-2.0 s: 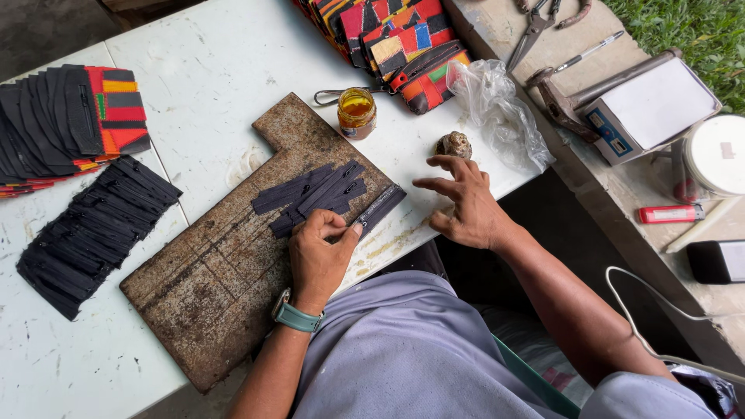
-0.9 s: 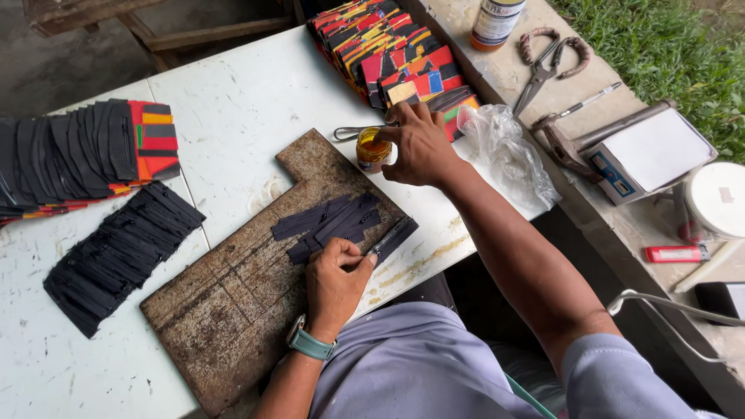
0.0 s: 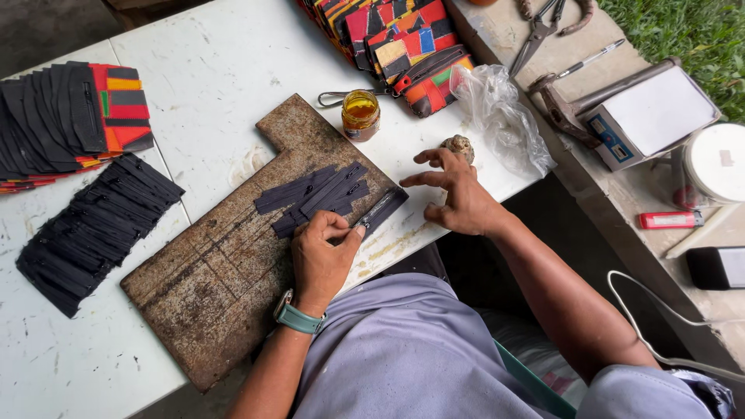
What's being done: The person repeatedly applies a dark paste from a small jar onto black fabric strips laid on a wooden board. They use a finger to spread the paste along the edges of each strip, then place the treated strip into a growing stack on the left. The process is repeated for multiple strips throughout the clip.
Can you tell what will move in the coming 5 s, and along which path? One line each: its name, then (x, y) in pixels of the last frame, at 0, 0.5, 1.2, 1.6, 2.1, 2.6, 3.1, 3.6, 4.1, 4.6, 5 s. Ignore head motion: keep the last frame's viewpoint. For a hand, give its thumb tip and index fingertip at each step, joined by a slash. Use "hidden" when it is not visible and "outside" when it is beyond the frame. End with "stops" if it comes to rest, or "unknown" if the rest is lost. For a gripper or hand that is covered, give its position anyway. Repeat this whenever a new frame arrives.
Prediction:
black zipper strip: (381, 211) (377, 209) (393, 232) (387, 225) (381, 213) (380, 217) (380, 217) (378, 217) (377, 217) (356, 210) (210, 221)
left hand: (361, 227)/(344, 227) (357, 227)/(342, 228) (375, 247)/(358, 243) (368, 239)/(353, 228) (357, 232)/(341, 228) (358, 231)/(342, 228) (357, 230)/(342, 228) (357, 230)/(341, 227) (355, 230)/(339, 227) (341, 218)/(334, 215) (197, 218)/(173, 216)
right hand: (431, 217)/(405, 186) (443, 233)/(419, 190) (398, 153)/(389, 130) (378, 134)/(373, 119) (431, 266)/(409, 175) (421, 288)/(396, 218) (399, 301)/(381, 227) (394, 288)/(370, 237) (442, 229)/(428, 190) (432, 217)/(435, 173) (431, 204)/(446, 162)

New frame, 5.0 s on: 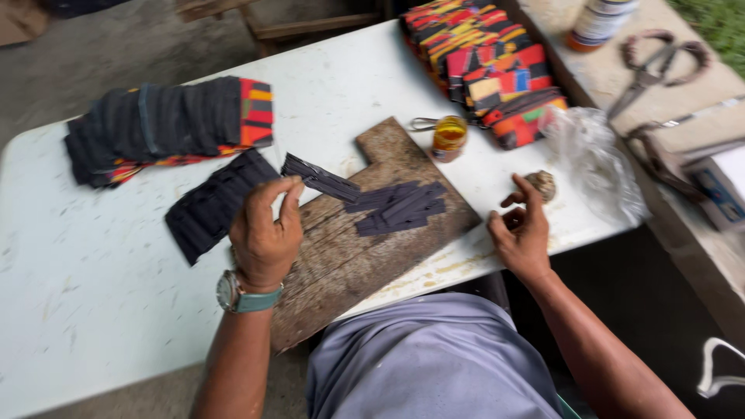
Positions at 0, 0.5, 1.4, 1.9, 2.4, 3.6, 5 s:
black zipper strip: (321, 179) (149, 216) (171, 228) (176, 243) stops
black zipper strip: (412, 201) (412, 201) (412, 201) (412, 201) (412, 201) (436, 234) (451, 225)
left hand: (299, 187)/(286, 181) (133, 213)/(108, 207) (150, 213)/(133, 203) (147, 217)/(128, 204) (375, 209)/(374, 199) (444, 226)/(444, 219) (453, 228)/(446, 224)
right hand: (495, 216)/(515, 177) (487, 212)/(509, 174) (483, 211)/(502, 176) (486, 203)/(499, 171) (462, 160)/(449, 134) (498, 160)/(485, 132) (500, 236)/(481, 204)

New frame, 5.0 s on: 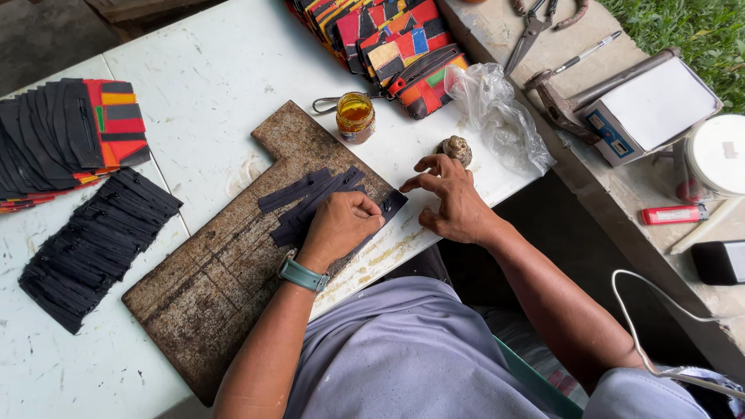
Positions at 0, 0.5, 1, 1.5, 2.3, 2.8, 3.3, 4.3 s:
left hand: (382, 220)/(374, 216) (379, 219)/(371, 213) (367, 230)/(352, 208) (366, 240)/(341, 222) (356, 233)/(362, 219) (357, 229)/(368, 217) (361, 234)/(367, 219) (360, 237)/(369, 218)
right hand: (429, 220)/(405, 190) (442, 220)/(422, 202) (432, 268)/(405, 197) (388, 160)/(383, 135) (430, 218)/(409, 134) (432, 270)/(410, 196) (432, 260)/(417, 187) (414, 284)/(391, 214)

